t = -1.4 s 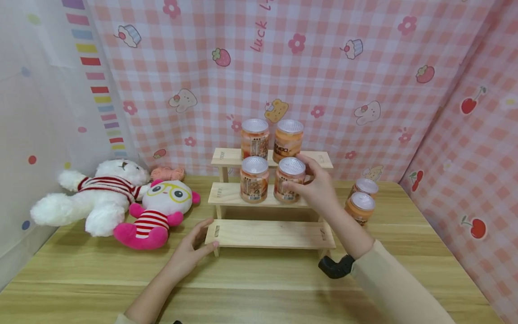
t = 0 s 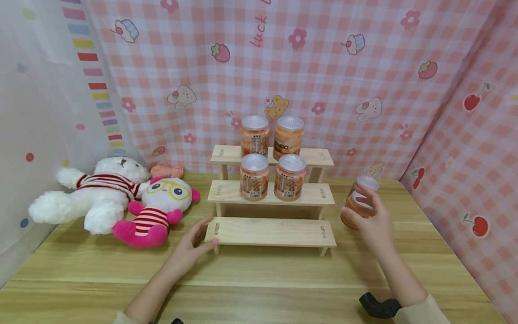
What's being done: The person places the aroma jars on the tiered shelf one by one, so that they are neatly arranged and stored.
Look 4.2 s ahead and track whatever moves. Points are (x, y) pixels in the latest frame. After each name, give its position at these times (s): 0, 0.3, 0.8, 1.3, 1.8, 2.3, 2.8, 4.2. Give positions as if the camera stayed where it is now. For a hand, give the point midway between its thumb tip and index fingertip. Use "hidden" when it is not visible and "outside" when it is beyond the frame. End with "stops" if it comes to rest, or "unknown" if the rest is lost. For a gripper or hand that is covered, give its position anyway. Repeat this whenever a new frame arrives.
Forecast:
orange aroma jar with clear lid: (355, 211) (355, 211) (358, 210) (358, 210) (359, 210) (364, 215) (364, 218) (285, 219)
right hand: (345, 194) (356, 198) (358, 198) (357, 199) (357, 200) (361, 204) (362, 208) (284, 209)

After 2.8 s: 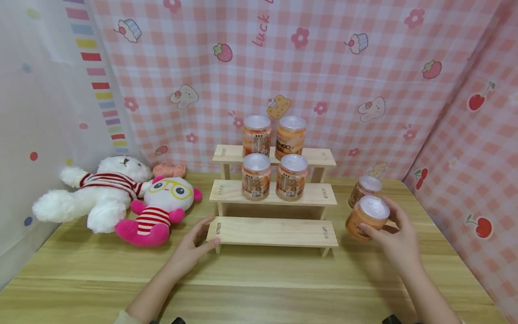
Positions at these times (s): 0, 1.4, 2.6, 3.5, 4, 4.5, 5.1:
orange aroma jar with clear lid: (367, 219) (287, 219) (255, 219) stops
right hand: (364, 208) (286, 209) (253, 208) (272, 215) (311, 217) (351, 204) (368, 191)

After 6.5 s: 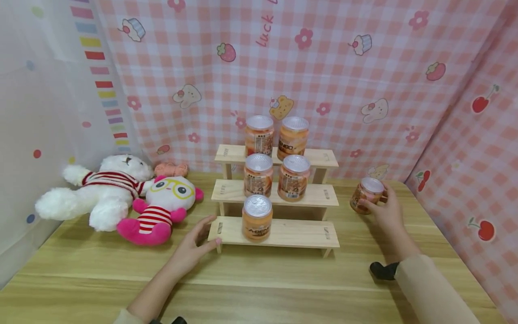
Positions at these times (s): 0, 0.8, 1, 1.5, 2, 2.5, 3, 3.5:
orange aroma jar with clear lid: (367, 196) (372, 198) (374, 202) (365, 213) (338, 219) (310, 222) (298, 222) (294, 221)
right hand: (365, 188) (368, 191) (369, 195) (363, 206) (336, 211) (310, 213) (297, 214) (293, 212)

